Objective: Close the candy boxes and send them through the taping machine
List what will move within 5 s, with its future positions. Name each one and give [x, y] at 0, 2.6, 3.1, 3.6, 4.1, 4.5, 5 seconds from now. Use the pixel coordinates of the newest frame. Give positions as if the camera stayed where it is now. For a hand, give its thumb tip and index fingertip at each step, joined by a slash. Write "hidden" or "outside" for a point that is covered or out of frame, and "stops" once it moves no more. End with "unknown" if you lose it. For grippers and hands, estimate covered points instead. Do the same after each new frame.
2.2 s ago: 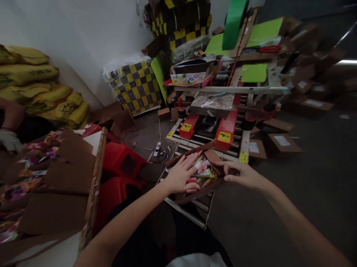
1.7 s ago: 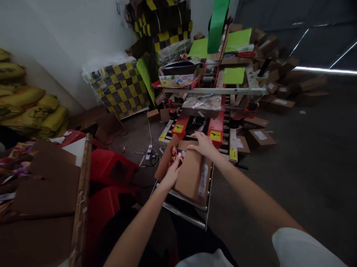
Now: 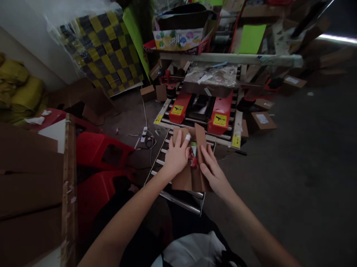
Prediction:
cardboard candy box: [29, 239] hidden [159, 179] [179, 173] [181, 178] [181, 180] [177, 177]

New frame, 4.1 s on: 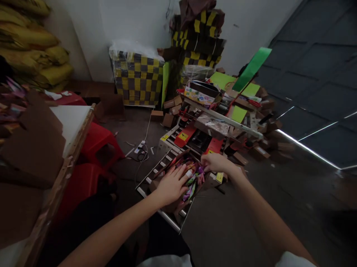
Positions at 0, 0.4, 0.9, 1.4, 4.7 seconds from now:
cardboard candy box: [17, 211] [17, 211] [17, 211] hidden [179, 177]
left hand: [188, 188]/[191, 173] [185, 184]/[187, 174] [183, 186]/[184, 167] [177, 153]/[180, 149] [154, 179]/[149, 165]
right hand: [205, 170]/[205, 168] [194, 170]/[198, 173] [190, 160]/[191, 157] [186, 167]/[188, 157] [208, 174]/[201, 166]

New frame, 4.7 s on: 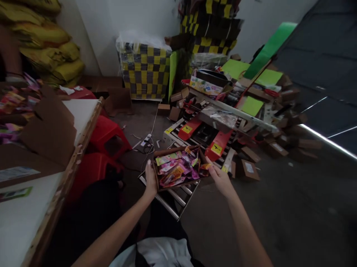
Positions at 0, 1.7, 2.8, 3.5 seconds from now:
cardboard candy box: [178, 168] [179, 179] hidden hidden
cardboard candy box: [31, 148] [31, 148] [31, 148] outside
left hand: [154, 168]/[151, 155] [177, 150]/[181, 147] outside outside
right hand: [208, 166]/[202, 159] [180, 170]/[176, 167] [137, 168]/[136, 158] [13, 219]/[21, 219]

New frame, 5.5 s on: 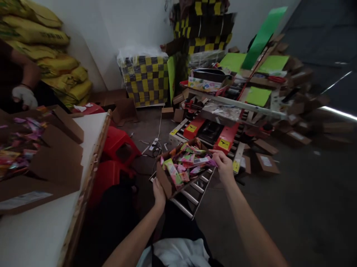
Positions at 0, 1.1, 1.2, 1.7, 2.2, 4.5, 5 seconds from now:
cardboard candy box: [33, 174] [33, 174] [33, 174] [33, 174] [33, 174] outside [118, 205]
right hand: [212, 154]/[210, 160] [196, 150]/[197, 153] [195, 148]/[197, 152] [195, 165]/[194, 157] [196, 162]/[193, 157] outside unknown

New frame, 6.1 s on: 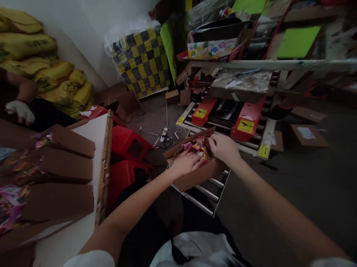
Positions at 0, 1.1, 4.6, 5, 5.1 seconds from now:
cardboard candy box: [194, 159] [194, 167] hidden hidden hidden
cardboard candy box: [42, 209] [42, 209] hidden [199, 160] [200, 162]
right hand: [209, 140]/[209, 143] [192, 164]/[193, 150] unknown

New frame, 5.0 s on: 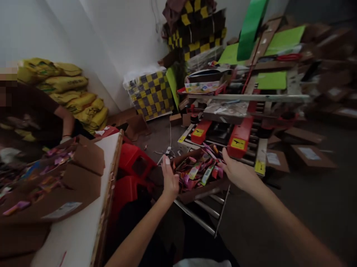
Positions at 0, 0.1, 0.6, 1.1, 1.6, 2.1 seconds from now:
cardboard candy box: [198, 174] [199, 176] [193, 174] [190, 175] [193, 176] [194, 179]
left hand: [183, 178]/[171, 158] [192, 183]/[180, 159] [194, 170]/[200, 164] [196, 183]/[192, 162] [188, 153]/[192, 158] [191, 160]/[194, 156]
right hand: [219, 164]/[219, 152] [214, 166]/[214, 153] [204, 157]/[208, 160] [191, 164]/[187, 157] [194, 159]/[194, 155] [191, 165]/[191, 167]

